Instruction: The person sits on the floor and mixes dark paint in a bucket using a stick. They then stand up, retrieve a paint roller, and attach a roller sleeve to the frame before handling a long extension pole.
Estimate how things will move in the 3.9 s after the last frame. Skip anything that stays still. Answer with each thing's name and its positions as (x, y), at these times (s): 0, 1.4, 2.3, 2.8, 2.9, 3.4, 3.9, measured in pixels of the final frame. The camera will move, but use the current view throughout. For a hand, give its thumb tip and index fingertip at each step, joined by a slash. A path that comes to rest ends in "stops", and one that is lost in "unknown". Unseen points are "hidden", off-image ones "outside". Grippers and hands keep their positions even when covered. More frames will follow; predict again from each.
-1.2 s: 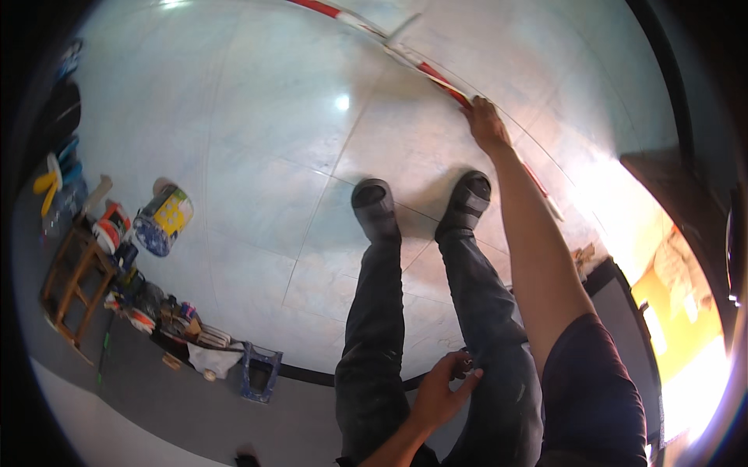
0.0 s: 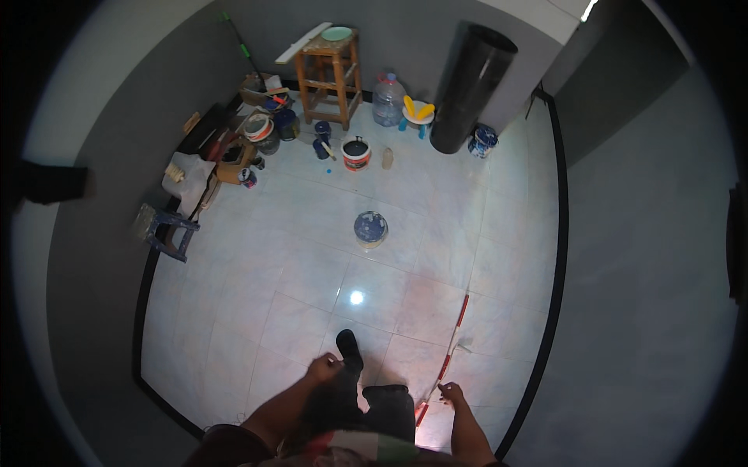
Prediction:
yellow paint can with blue lid: (370, 230) (362, 228) (278, 153) (282, 152) (282, 152) (284, 150) (292, 142)
left hand: (343, 365)/(334, 361) (283, 226)/(281, 231) (279, 191)/(280, 200) (290, 181)/(290, 187) (294, 178)/(295, 184) (311, 182)/(313, 192) (311, 190)/(310, 201)
right hand: (436, 383)/(439, 391) (360, 224)/(390, 231) (280, 162)/(280, 142) (273, 161)/(283, 144) (273, 161)/(283, 145) (276, 160)/(281, 143) (297, 167)/(287, 155)

